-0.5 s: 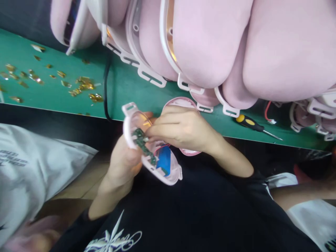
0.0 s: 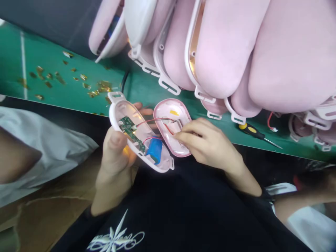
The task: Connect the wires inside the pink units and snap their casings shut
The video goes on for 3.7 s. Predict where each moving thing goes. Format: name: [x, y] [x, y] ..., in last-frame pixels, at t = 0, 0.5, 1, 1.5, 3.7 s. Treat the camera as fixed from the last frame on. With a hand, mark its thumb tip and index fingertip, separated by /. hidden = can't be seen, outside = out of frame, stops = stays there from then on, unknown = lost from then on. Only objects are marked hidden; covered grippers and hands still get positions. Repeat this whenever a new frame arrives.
pink oval unit with padded lid: [150, 135] [148, 138] [151, 151] [158, 156] [157, 152]
left hand: [115, 130]/[141, 106] [111, 143]/[141, 110] unknown
right hand: [184, 136]/[173, 136] [155, 133]/[148, 132] [151, 138]/[142, 141] [155, 141]/[145, 141] [176, 151]/[169, 140]

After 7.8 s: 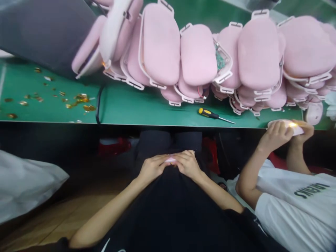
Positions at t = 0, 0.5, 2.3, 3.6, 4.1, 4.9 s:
pink oval unit with padded lid: [171, 160] [149, 142] hidden [213, 19] stops
pink oval unit with padded lid: hidden hidden hidden hidden [138, 152] [122, 131]
left hand: [169, 161]/[173, 159] [147, 164]/[144, 150] [116, 94]/[122, 95] [84, 129]/[82, 108] [135, 165]/[143, 142] [82, 133]/[120, 125]
right hand: [173, 161]/[170, 157] [164, 157]/[164, 137] unknown

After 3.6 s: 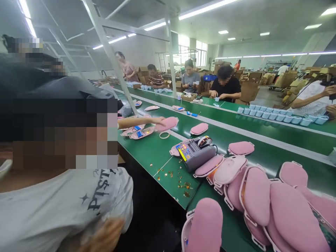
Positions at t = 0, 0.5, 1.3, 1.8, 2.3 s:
pink oval unit with padded lid: hidden outside [206, 247] [207, 250] [208, 250]
left hand: [197, 235]/[198, 212] outside [184, 226]/[201, 231] [191, 231]/[205, 238] [196, 228]/[207, 233]

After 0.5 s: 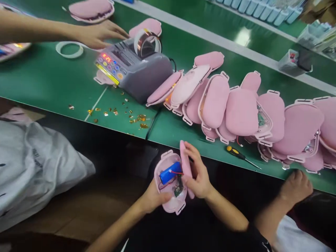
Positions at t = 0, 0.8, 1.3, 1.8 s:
pink oval unit with padded lid: [173, 179] [165, 156] stops
left hand: [169, 191]/[173, 167] [138, 151]/[161, 146] [146, 152]/[165, 150] [149, 149]/[168, 145]
right hand: [179, 177]/[181, 150] [196, 155]/[194, 145] [192, 154]/[185, 155] [185, 160]/[180, 161]

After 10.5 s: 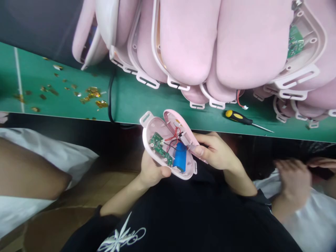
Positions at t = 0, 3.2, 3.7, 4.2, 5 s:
pink oval unit with padded lid: [169, 146] hidden hidden [179, 127] [178, 138]

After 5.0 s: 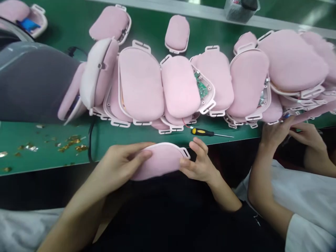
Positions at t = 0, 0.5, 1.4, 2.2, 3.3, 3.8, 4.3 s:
pink oval unit with padded lid: [159, 160] [171, 156] [169, 157] [166, 156] [182, 31] stops
pink oval unit with padded lid: [111, 24] [111, 24] [111, 24] [111, 24] [120, 11] [122, 84] [124, 177]
left hand: [155, 149]/[160, 143] [168, 163]/[170, 154] [158, 172]/[157, 164] [150, 174]/[154, 166] [132, 140]/[135, 137] unknown
right hand: [177, 162]/[175, 160] [174, 165]/[174, 148] [170, 177]/[172, 157] [165, 167]/[166, 154] [149, 28]/[128, 12] unknown

